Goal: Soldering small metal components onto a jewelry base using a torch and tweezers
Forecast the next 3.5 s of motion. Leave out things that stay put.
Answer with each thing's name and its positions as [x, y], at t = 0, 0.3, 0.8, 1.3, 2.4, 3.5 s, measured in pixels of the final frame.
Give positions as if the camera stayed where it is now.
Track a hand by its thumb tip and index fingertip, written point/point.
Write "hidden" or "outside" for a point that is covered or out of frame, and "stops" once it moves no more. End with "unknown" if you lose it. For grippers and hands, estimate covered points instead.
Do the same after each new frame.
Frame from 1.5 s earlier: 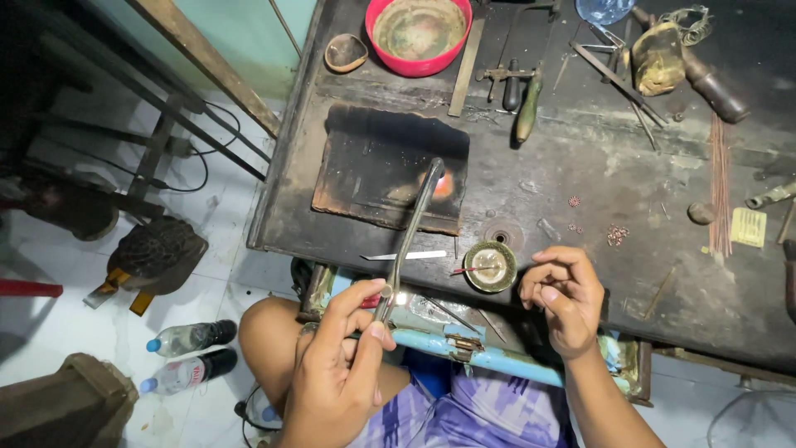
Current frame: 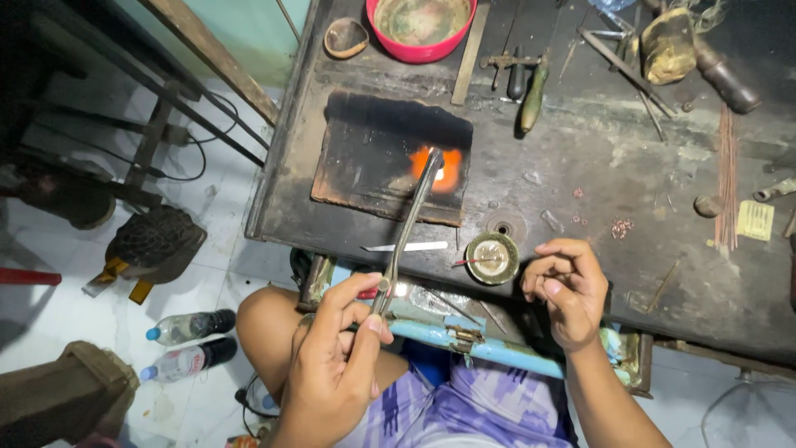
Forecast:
metal soldering torch: [393, 266] [395, 266] [394, 267] [394, 263] [400, 258] [211, 80]
left hand: [371, 320]/[377, 279] [372, 322]/[379, 279] [374, 319]/[378, 279] [374, 316]/[379, 274] [379, 305]/[387, 267] [194, 125]/[203, 113]
right hand: [549, 282]/[543, 253] [548, 282]/[542, 253] [548, 281]/[543, 252] [549, 281]/[544, 252] [488, 368]/[499, 346] [465, 360]/[467, 332]

